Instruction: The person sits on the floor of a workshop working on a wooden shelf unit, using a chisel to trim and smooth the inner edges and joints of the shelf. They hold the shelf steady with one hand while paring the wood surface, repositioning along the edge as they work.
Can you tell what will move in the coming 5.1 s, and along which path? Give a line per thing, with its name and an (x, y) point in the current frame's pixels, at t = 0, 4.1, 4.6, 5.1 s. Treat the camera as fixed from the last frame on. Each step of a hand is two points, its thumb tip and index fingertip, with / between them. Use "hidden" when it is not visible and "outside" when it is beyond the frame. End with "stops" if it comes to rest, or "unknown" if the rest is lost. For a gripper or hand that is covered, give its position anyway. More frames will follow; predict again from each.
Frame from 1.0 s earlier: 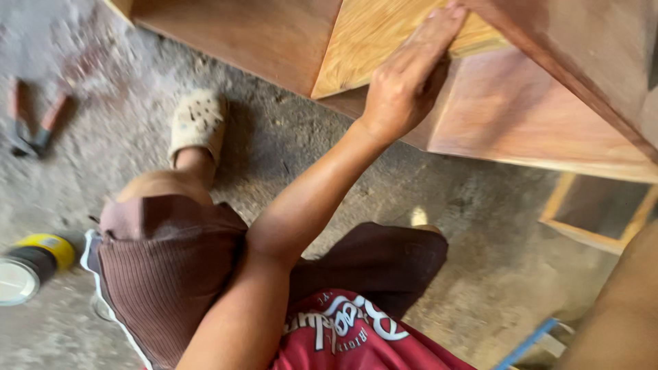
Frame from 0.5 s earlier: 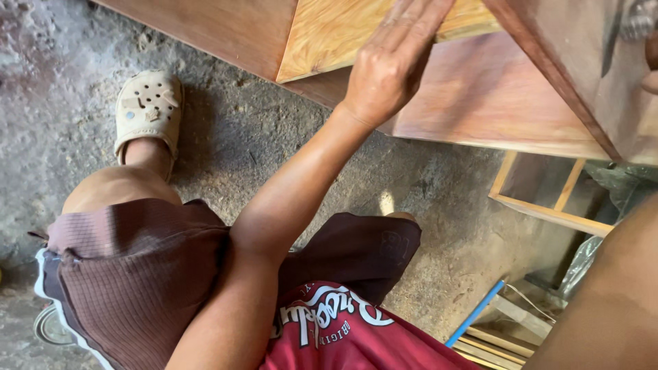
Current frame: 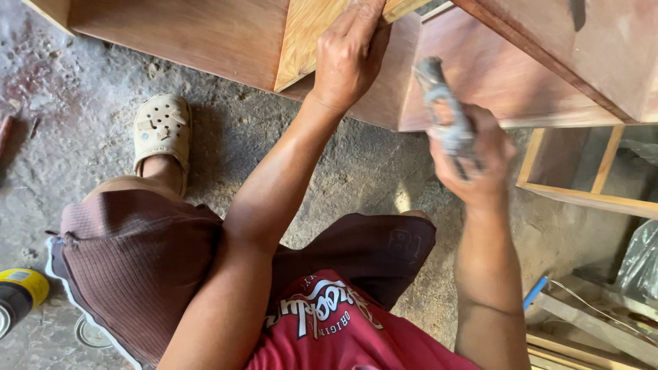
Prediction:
knife with a dark steel blade: (578, 13) (468, 143) (458, 125) (459, 81)
right hand: (438, 129)/(458, 125) (498, 154)/(494, 148) (476, 140)/(471, 137) (480, 98)/(476, 93)

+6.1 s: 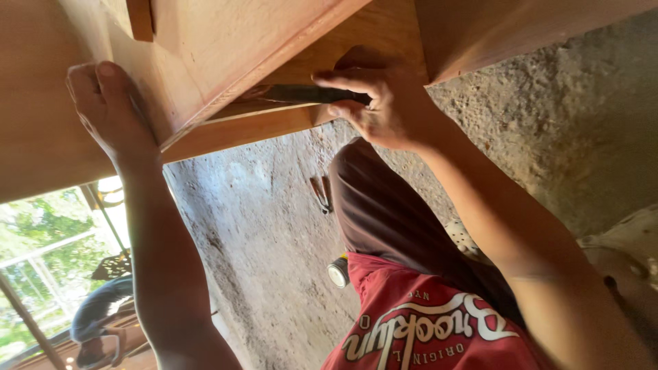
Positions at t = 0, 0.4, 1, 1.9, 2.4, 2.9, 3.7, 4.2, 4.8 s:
knife with a dark steel blade: (314, 95) (257, 104) (277, 100) (252, 117) (257, 103) (276, 88) (273, 103) (277, 105) (290, 119)
left hand: (102, 67)/(114, 83) (102, 66)/(113, 79) (98, 65)/(109, 73) (84, 62)/(98, 71) (86, 63)/(101, 69) (94, 54)/(107, 65) (90, 60)/(109, 75) stops
right hand: (327, 106)/(310, 84) (310, 115)/(284, 111) (301, 118)/(281, 111) (289, 123)/(270, 113) (299, 117)/(281, 105) (313, 100)/(282, 89) (307, 127)/(288, 114) (307, 124)/(289, 108) (319, 129)/(303, 115)

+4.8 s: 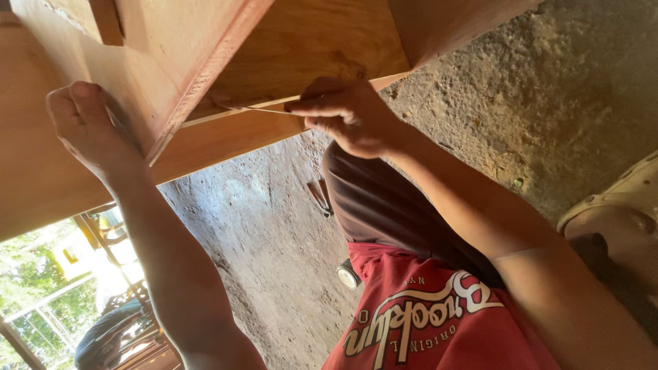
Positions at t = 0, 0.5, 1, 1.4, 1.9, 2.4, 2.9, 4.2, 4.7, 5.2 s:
knife with a dark steel blade: (276, 111) (293, 97) (284, 117) (295, 115) (267, 133) (286, 135) (286, 131) (262, 134) (220, 149) (210, 156)
left hand: (76, 83)/(94, 98) (79, 84)/(93, 97) (81, 90)/(93, 101) (80, 89)/(94, 103) (80, 89)/(93, 103) (80, 93)/(91, 100) (80, 89)/(93, 105) (74, 91)/(87, 99) (70, 92)/(85, 100) (67, 96)/(86, 102)
right hand: (305, 117)/(288, 106) (323, 120)/(296, 106) (315, 134)/(294, 123) (312, 137)/(305, 103) (298, 190)/(288, 154) (306, 160)/(293, 132) (319, 152)/(302, 124) (290, 175)/(277, 138) (264, 195)/(245, 153) (261, 216)/(239, 164)

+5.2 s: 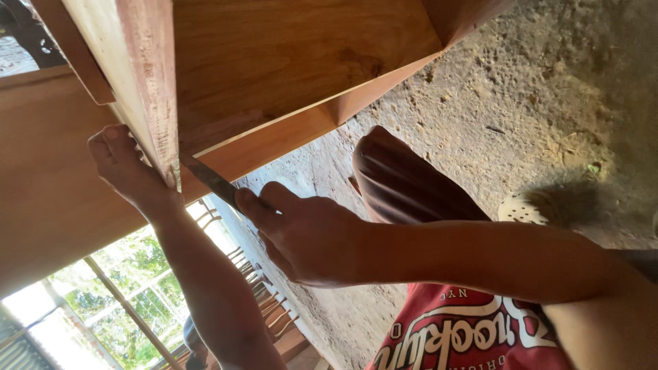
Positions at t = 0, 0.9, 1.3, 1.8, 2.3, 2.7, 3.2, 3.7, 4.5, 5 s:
knife with a dark steel blade: (216, 183) (223, 181) (226, 179) (234, 180) (236, 159) (227, 168) (300, 119) (305, 141) (278, 163) (274, 164)
left hand: (106, 131)/(124, 133) (110, 129)/(126, 130) (112, 131)/(129, 132) (111, 129)/(130, 131) (113, 129)/(130, 131) (115, 129)/(130, 130) (115, 127)/(131, 130) (118, 127)/(133, 131) stops
right hand: (273, 239)/(247, 187) (285, 216)/(244, 178) (291, 229)/(260, 180) (287, 234)/(252, 191) (276, 219)/(240, 162) (282, 227)/(249, 173) (350, 142)/(317, 114) (344, 170)/(323, 126) (326, 198)/(306, 147) (316, 206)/(296, 158)

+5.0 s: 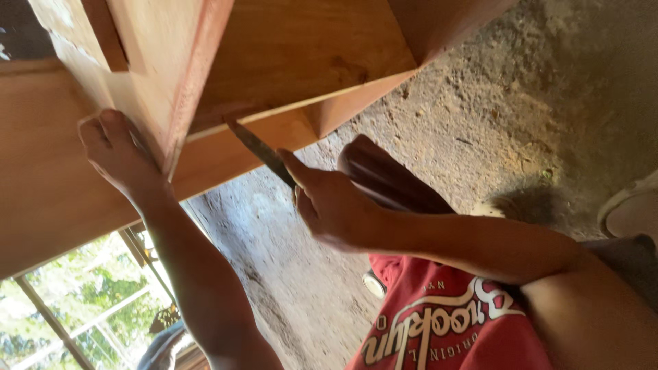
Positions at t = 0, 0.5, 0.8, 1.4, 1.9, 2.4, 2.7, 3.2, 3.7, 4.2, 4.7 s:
knife with a dark steel blade: (263, 153) (251, 153) (239, 160) (238, 156) (249, 67) (224, 88) (224, 79) (218, 85) (234, 85) (239, 67) (245, 51)
left hand: (107, 113)/(118, 120) (107, 110)/(116, 117) (105, 109)/(117, 118) (105, 111)/(117, 118) (104, 118)/(117, 119) (98, 121)/(115, 123) stops
right hand: (302, 195)/(284, 148) (294, 200)/(273, 144) (284, 200)/(262, 146) (288, 173)/(256, 127) (284, 54)/(257, 56) (251, 76)/(234, 79) (263, 60)/(232, 69) (236, 69)/(222, 74) (257, 50)/(242, 62) (283, 38)/(270, 52) (288, 35)/(246, 42)

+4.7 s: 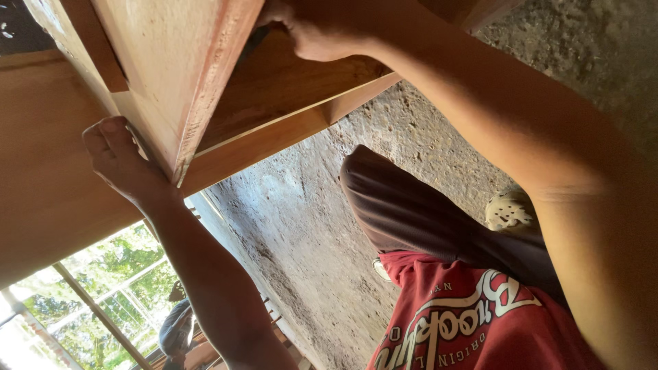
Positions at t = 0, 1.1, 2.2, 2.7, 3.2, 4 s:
knife with a dark steel blade: (253, 43) (264, 77) (234, 80) (229, 83) (232, 78) (247, 73)
right hand: (299, 25)/(253, 33) (306, 39)/(261, 51) (280, 46)/(226, 51) (272, 48)/(224, 52) (262, 40)/(223, 51) (267, 47)/(243, 54)

